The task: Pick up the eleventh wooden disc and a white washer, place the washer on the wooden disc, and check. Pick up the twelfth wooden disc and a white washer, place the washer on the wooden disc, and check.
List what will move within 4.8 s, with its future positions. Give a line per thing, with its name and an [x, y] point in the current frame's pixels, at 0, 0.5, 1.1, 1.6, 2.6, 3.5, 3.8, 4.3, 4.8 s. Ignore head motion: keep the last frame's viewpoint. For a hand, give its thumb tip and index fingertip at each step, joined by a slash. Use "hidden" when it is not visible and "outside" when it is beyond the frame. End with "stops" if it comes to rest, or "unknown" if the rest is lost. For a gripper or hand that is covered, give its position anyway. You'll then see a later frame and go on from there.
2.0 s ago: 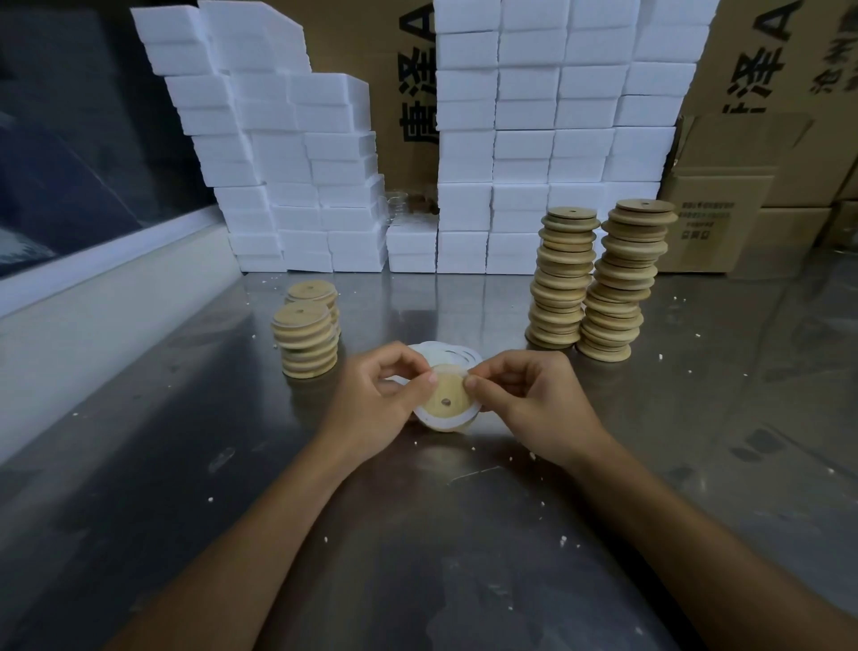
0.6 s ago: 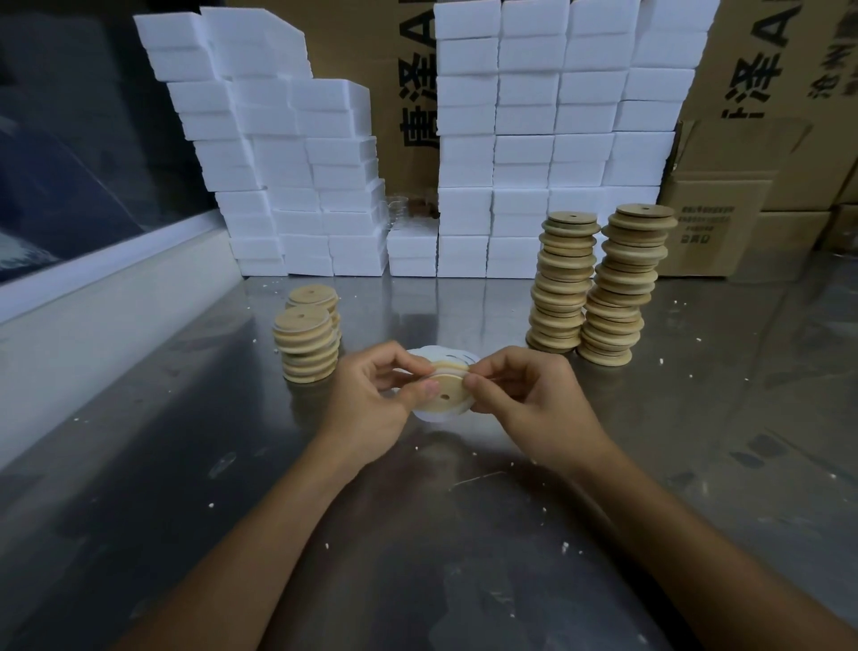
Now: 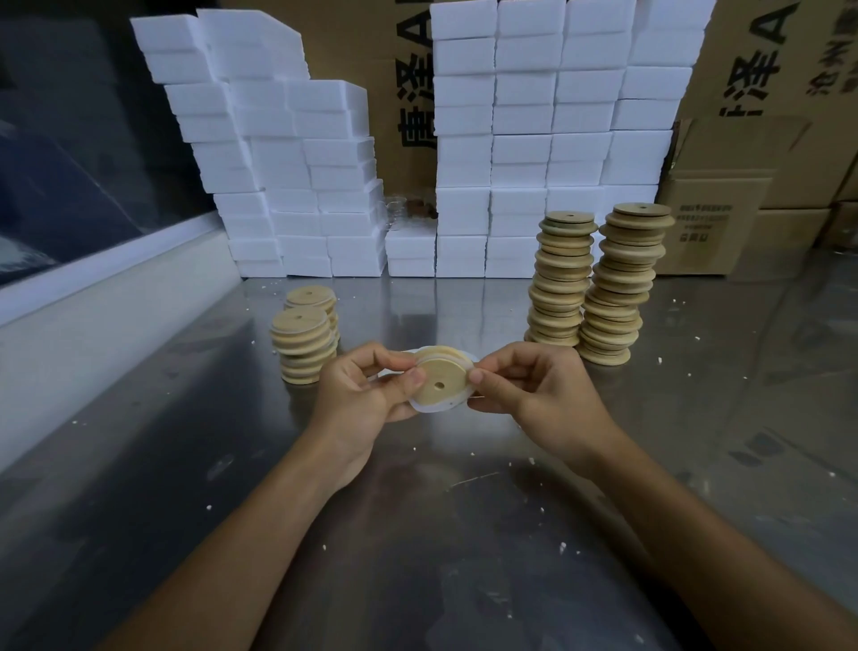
left hand: [425, 376]/[411, 375] [421, 373]/[409, 375] [420, 376]/[405, 374] [446, 381]/[435, 370] [440, 389]/[430, 375] [435, 386]/[416, 376] [430, 384]/[415, 373] [442, 391]/[441, 377] [436, 390]/[420, 375]

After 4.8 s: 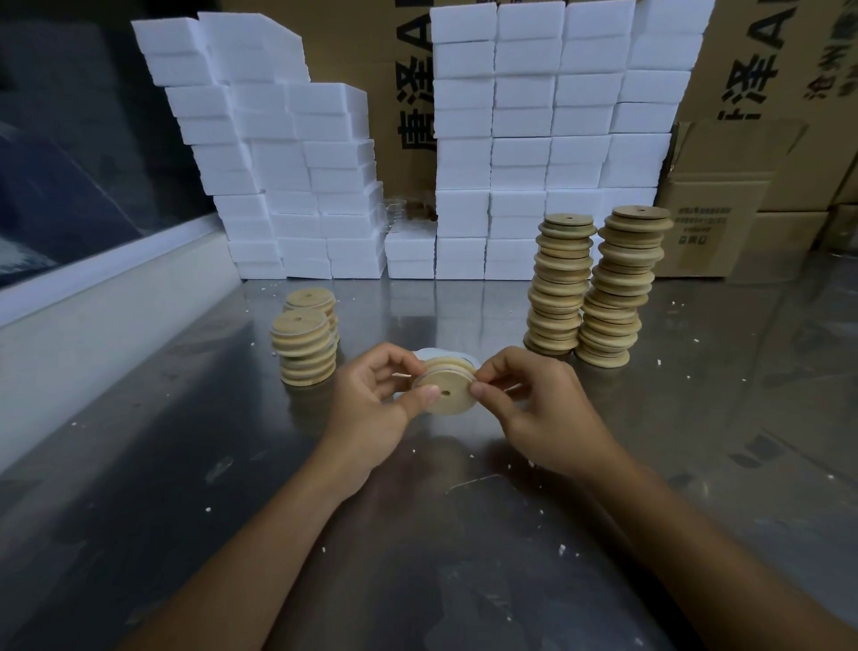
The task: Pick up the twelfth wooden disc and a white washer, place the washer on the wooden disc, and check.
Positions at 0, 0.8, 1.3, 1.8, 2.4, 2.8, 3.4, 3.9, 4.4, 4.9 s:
wooden disc with center hole: [446, 388] [451, 373] [447, 367] [361, 320] [303, 282] [313, 286] [305, 287] stops
white ring washer: [446, 387] [450, 380] [447, 373] [361, 324] hidden hidden hidden hidden hidden hidden
wooden disc with center hole: [639, 215] [639, 215] [639, 215] [639, 215] [639, 215] [639, 215] [639, 215] [646, 208] [651, 202] [506, 366]
left hand: [436, 392]/[420, 377] [425, 371]/[416, 361] [464, 399]/[433, 352] [384, 342]/[339, 305] [324, 284]/[293, 275] [327, 292]/[294, 285] [467, 398]/[459, 384] [456, 393]/[453, 388] [453, 388]/[451, 390] [425, 376]/[439, 372]
right hand: [472, 388]/[475, 385] [470, 373]/[466, 348] [474, 362]/[473, 361] [455, 386]/[452, 373] [513, 356]/[505, 366] [512, 358]/[503, 365] [512, 358]/[506, 365] [570, 231]/[575, 210] [617, 207]/[638, 198] [487, 370]/[490, 352]

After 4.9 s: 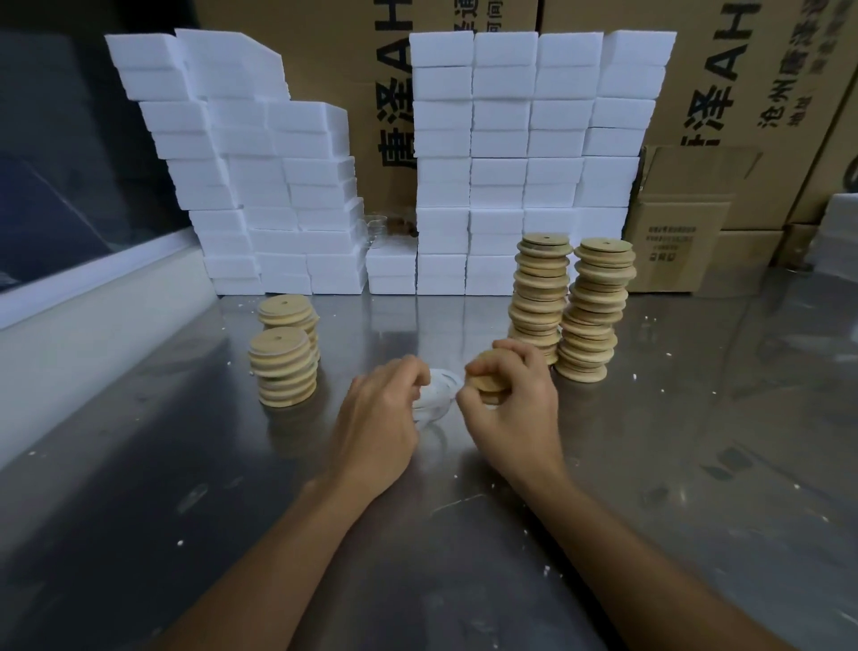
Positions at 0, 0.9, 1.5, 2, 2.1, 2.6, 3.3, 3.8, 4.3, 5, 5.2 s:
wooden disc with center hole: [488, 385] [450, 400] [445, 406] [434, 413] [435, 414] [432, 409] [430, 411] [431, 412] [432, 448] [445, 414] [450, 401]
white ring washer: [426, 399] [445, 405] [441, 404] [433, 413] [433, 414] [432, 415] [429, 415] [431, 413] [432, 429] [443, 406] [447, 399]
left hand: [408, 395]/[422, 391] [429, 388]/[435, 398] [432, 394]/[434, 376] [425, 393]/[424, 389] [425, 392]/[423, 390] [422, 399]/[421, 390] [417, 397]/[419, 394] [416, 398]/[417, 390] [420, 414]/[422, 409] [426, 389]/[427, 390] [429, 381]/[429, 387]
right hand: [470, 388]/[472, 370] [460, 369]/[440, 387] [460, 376]/[453, 378] [452, 393]/[450, 396] [452, 394]/[449, 399] [453, 397]/[449, 399] [452, 392]/[447, 394] [453, 394]/[446, 392] [452, 405]/[447, 406] [460, 386]/[454, 391] [462, 378]/[460, 378]

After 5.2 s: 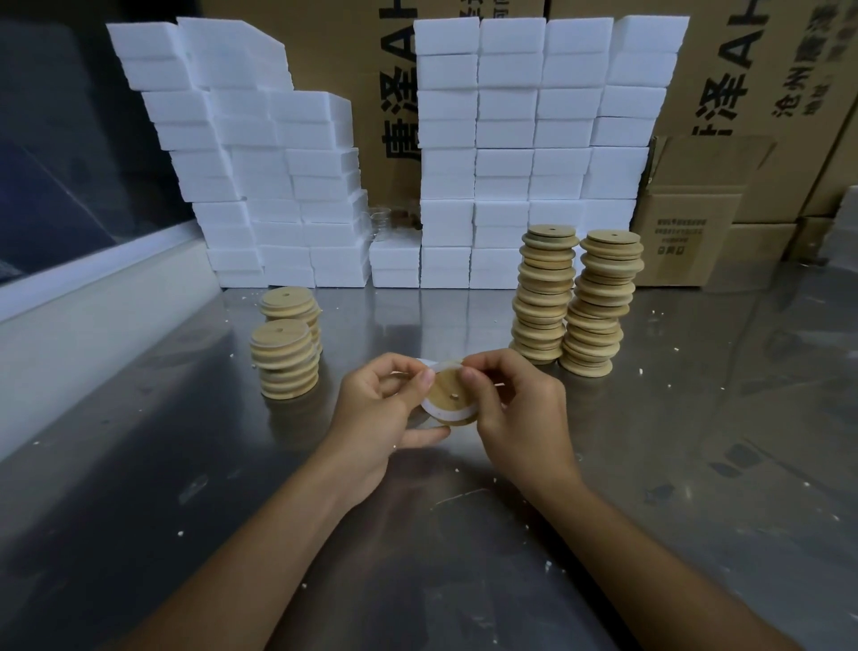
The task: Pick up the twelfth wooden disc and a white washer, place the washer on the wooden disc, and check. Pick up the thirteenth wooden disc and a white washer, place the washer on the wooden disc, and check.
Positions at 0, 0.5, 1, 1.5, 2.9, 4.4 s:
wooden disc with center hole: [452, 395] [449, 386] [447, 387] [447, 376] [435, 386] [442, 375]
white ring washer: [449, 392] [447, 388] [444, 391] [447, 373] [435, 393] [440, 382]

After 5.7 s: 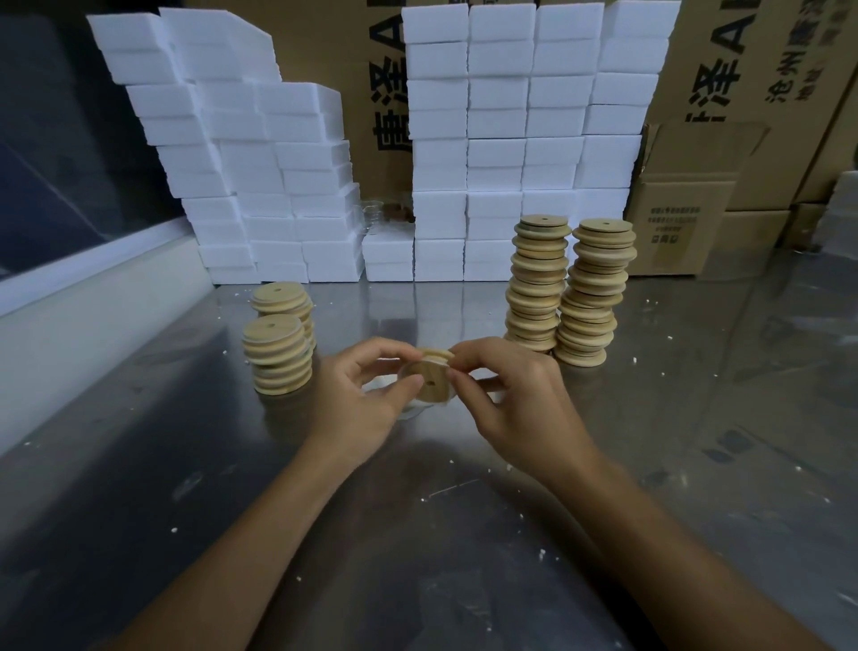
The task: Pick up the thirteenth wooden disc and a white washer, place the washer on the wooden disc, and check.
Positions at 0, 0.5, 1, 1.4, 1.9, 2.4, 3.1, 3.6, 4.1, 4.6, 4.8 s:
left hand: [423, 377]/[423, 354] [429, 376]/[428, 360] [427, 384]/[416, 372] [428, 390]/[418, 381] [427, 380]/[423, 371] [423, 370]/[422, 366] [431, 371]/[431, 351] [419, 374]/[420, 352] [407, 362]/[418, 354] [414, 362]/[409, 341] [420, 357]/[414, 329]
right hand: [454, 372]/[451, 369] [453, 369]/[454, 366] [459, 375]/[457, 372] [468, 387]/[463, 392] [468, 381]/[464, 381] [465, 380]/[459, 375] [453, 374]/[451, 371] [456, 379]/[453, 375] [453, 372]/[450, 374] [440, 377]/[449, 359] [447, 369]/[456, 354]

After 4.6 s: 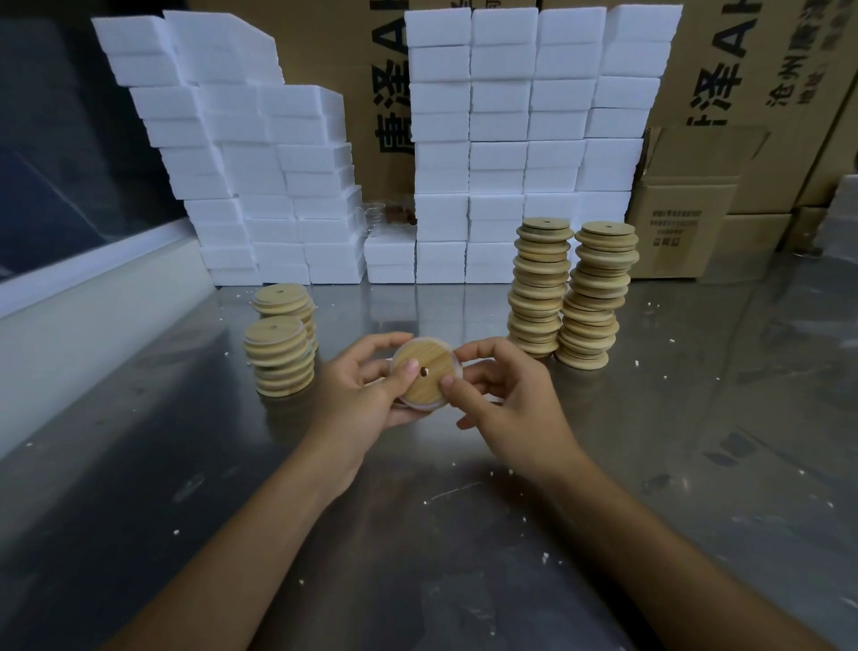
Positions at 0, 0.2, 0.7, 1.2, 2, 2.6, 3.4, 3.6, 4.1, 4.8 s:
wooden disc with center hole: [425, 373] [428, 369] [424, 365] [265, 317] stops
white ring washer: [426, 375] [428, 368] [420, 368] [265, 323] hidden hidden hidden hidden hidden hidden
wooden disc with center hole: [546, 227] [546, 227] [546, 227] [546, 227] [546, 227] [531, 224] [516, 221] [501, 233] [473, 349] [449, 371]
white ring washer: hidden hidden hidden hidden hidden hidden hidden hidden [400, 380] [434, 372]
left hand: [417, 365]/[412, 343] [423, 359]/[416, 332] [453, 391]/[418, 336] [291, 315]/[243, 302] [285, 352]/[264, 334] [416, 400]/[404, 369] [385, 378]/[390, 390] [384, 379]/[386, 387] [370, 367]/[382, 364] [407, 361]/[415, 367]
right hand: [442, 380]/[452, 361] [450, 371]/[459, 356] [456, 363]/[459, 369] [483, 354]/[482, 369] [510, 354]/[507, 367] [496, 236]/[512, 204] [531, 226]/[527, 212] [503, 240]/[505, 223] [472, 360]/[470, 347] [455, 362]/[452, 347]

